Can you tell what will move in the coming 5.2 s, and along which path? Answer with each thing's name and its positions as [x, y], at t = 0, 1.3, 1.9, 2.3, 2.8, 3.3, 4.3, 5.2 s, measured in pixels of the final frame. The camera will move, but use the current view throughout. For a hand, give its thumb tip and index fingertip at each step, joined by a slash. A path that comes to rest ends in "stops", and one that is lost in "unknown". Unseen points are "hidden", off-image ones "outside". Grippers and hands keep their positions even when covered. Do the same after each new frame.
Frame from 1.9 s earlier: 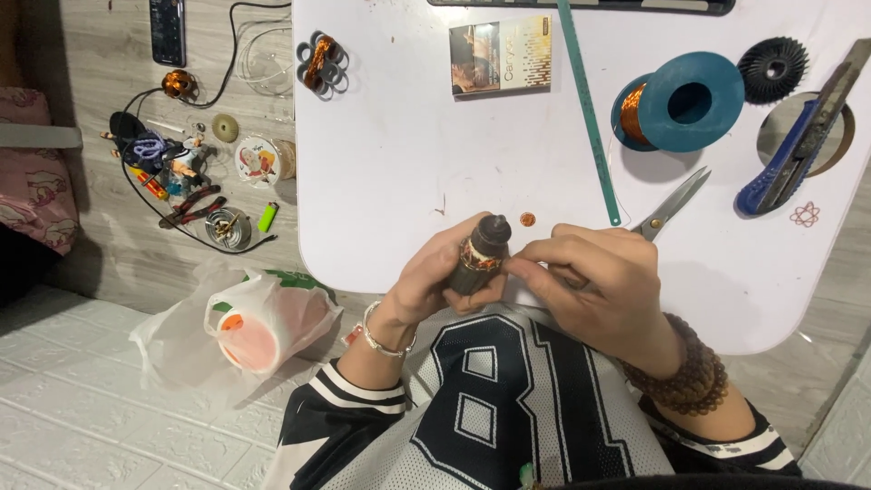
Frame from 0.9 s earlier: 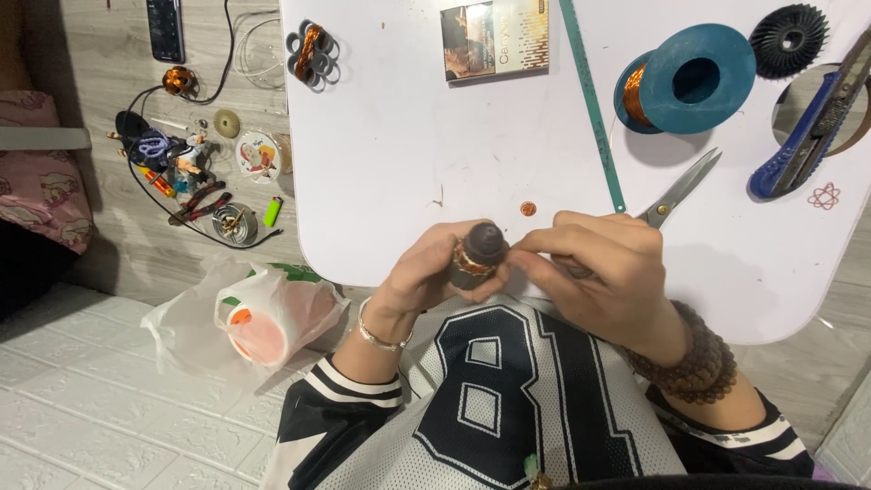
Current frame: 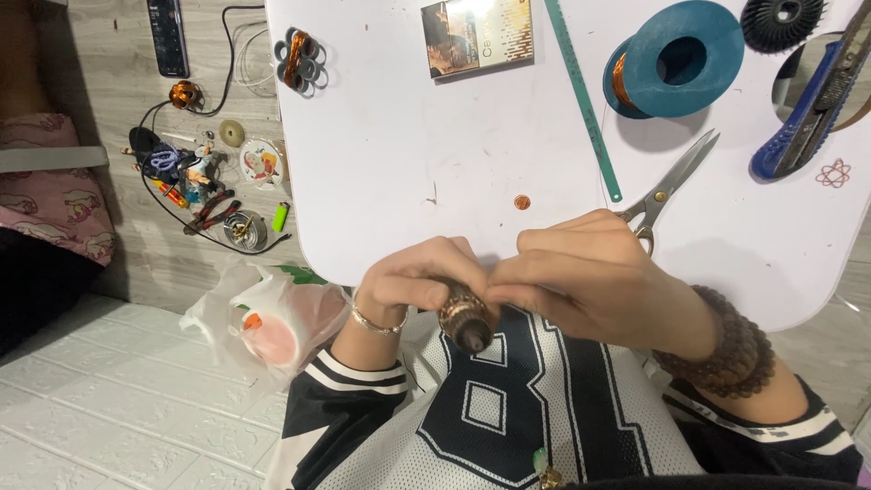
motor armature with copper windings: [464, 316] [506, 275] [492, 254] [472, 232] [462, 222] [454, 224] [464, 213] [470, 211]
left hand: [436, 296]/[487, 317] [503, 295]/[487, 238] [494, 266]/[472, 228] [485, 244]/[450, 209] [482, 243]/[444, 198] [471, 235]/[446, 187] [453, 223]/[469, 182] [451, 219]/[473, 186]
right hand: [495, 300]/[502, 298] [529, 311]/[519, 291] [522, 298]/[510, 281] [516, 282]/[505, 268] [510, 266]/[500, 256] [503, 252]/[489, 249] [500, 230]/[493, 234] [501, 221]/[496, 232]

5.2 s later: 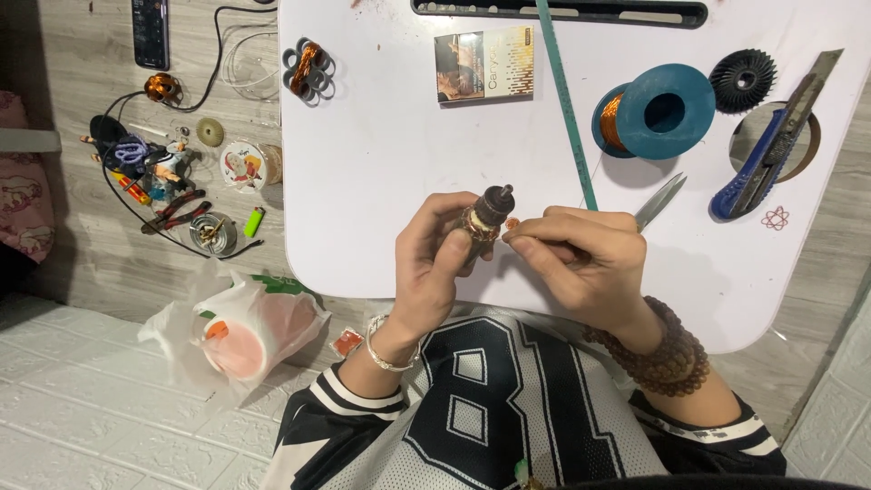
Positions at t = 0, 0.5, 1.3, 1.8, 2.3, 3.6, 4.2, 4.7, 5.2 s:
motor armature with copper windings: [482, 223] [483, 224] [485, 229] [485, 231] [481, 273] [472, 218] [463, 208] [465, 212] [468, 214]
left hand: [465, 230]/[484, 200] [466, 230]/[487, 200] [459, 219]/[501, 202] [461, 216]/[505, 211] [478, 274]/[492, 242] [483, 234]/[461, 201] [481, 215]/[448, 186] [483, 217]/[451, 185] [482, 222]/[449, 188]
right hand: [515, 235]/[510, 245] [518, 230]/[512, 240] [517, 227]/[511, 238] [520, 223]/[513, 235] [504, 233]/[497, 238] [491, 226]/[485, 231] [495, 233]/[487, 234] [497, 236]/[492, 237] [498, 238]/[491, 242]

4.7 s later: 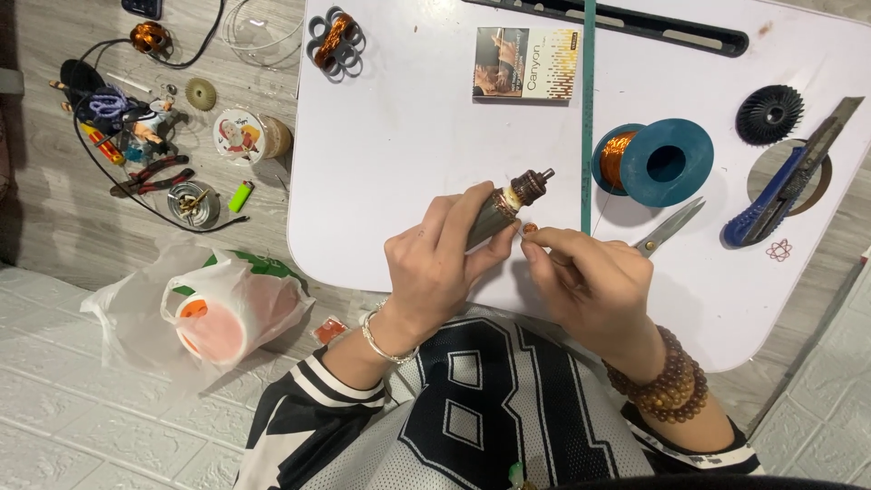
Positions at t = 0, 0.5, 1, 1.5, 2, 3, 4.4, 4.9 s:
motor armature with copper windings: [501, 208] [505, 211] [504, 214] [503, 218] [504, 222] [513, 225] stops
left hand: [517, 215]/[491, 179] [517, 221]/[490, 181] [521, 228]/[494, 182] [520, 234]/[497, 188] [518, 240]/[504, 194] [518, 243]/[531, 201] [506, 224]/[535, 210] [490, 221]/[529, 217]

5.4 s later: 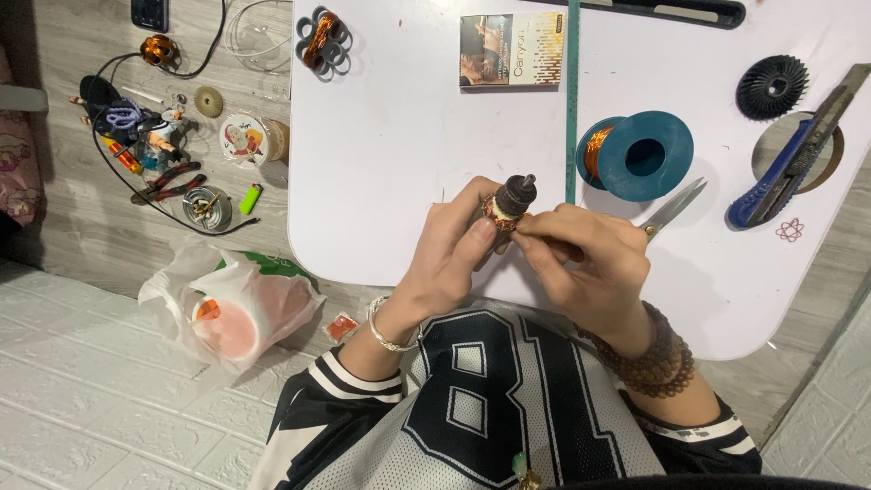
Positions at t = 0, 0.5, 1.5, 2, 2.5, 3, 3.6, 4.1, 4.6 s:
motor armature with copper windings: [505, 212] [503, 212] [503, 222] [504, 224] [508, 219] [501, 205] [496, 205] [499, 203] [503, 193]
left hand: [491, 219]/[520, 211] [502, 224]/[523, 205] [493, 236]/[525, 215] [501, 234]/[529, 216] [496, 222]/[536, 195] [501, 218]/[527, 189] [490, 214]/[524, 181] [492, 216]/[532, 191] [483, 199]/[513, 157]
right hand: [516, 226]/[514, 225] [519, 227]/[508, 231] [518, 238]/[513, 247] [518, 243]/[514, 250] [524, 224]/[532, 231] [520, 211]/[526, 214] [517, 211]/[523, 216] [519, 211]/[525, 214] [524, 202]/[526, 207]

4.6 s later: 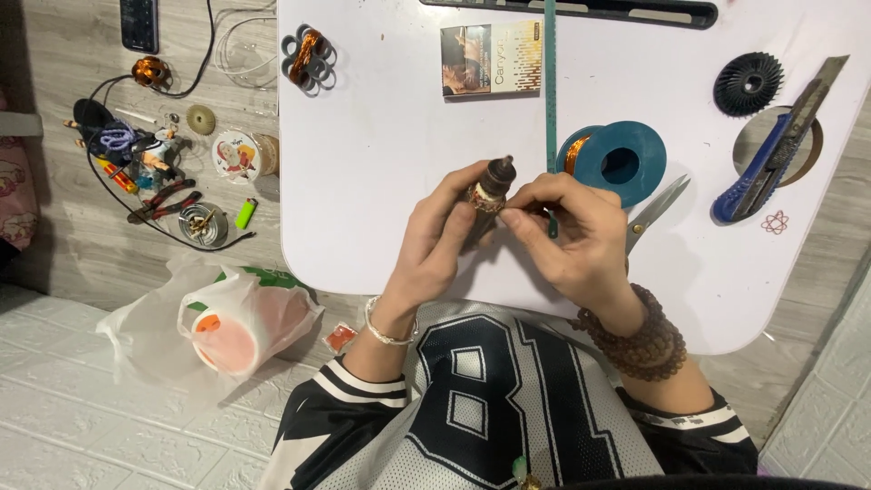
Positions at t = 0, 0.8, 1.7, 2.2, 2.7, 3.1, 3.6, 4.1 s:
motor armature with copper windings: [486, 199] [477, 191] [395, 175] [283, 231] [304, 259] [361, 253] [361, 376] [520, 373]
teal spool of copper wire: [611, 163] [611, 163] [605, 143] [662, 117] [615, 158] [610, 274] stops
left hand: [466, 205]/[495, 163] [480, 206]/[492, 158] [404, 179]/[406, 148] [280, 231]/[286, 197] [305, 264]/[310, 226] [370, 265]/[374, 219] [313, 381]/[384, 293] [531, 429]/[577, 285]
right hand: [506, 206]/[509, 211] [501, 199]/[498, 202] [628, 173]/[636, 139] [672, 99]/[682, 96] [618, 142]/[630, 119] [385, 290]/[383, 286] [468, 298]/[462, 290] [589, 327]/[590, 319]

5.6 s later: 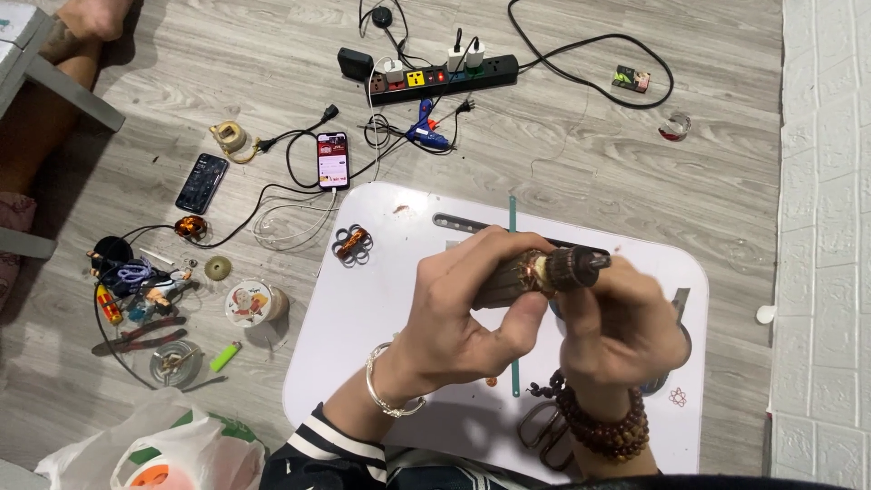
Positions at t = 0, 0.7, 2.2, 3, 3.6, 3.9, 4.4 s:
motor armature with copper windings: [533, 274] [491, 248] [379, 251] [475, 314] [446, 282] [470, 312] [451, 299]
left hand: [538, 303]/[550, 251] [526, 274]/[520, 229] [445, 233]/[435, 223] [521, 288]/[518, 294] [525, 303]/[522, 256] [533, 301]/[552, 282] [518, 290]/[526, 266]
right hand: [571, 289]/[583, 276] [650, 233]/[655, 234] [620, 254]/[653, 171] [551, 269]/[543, 279] [548, 267]/[536, 277] [557, 266]/[539, 267] [589, 245]/[572, 260]

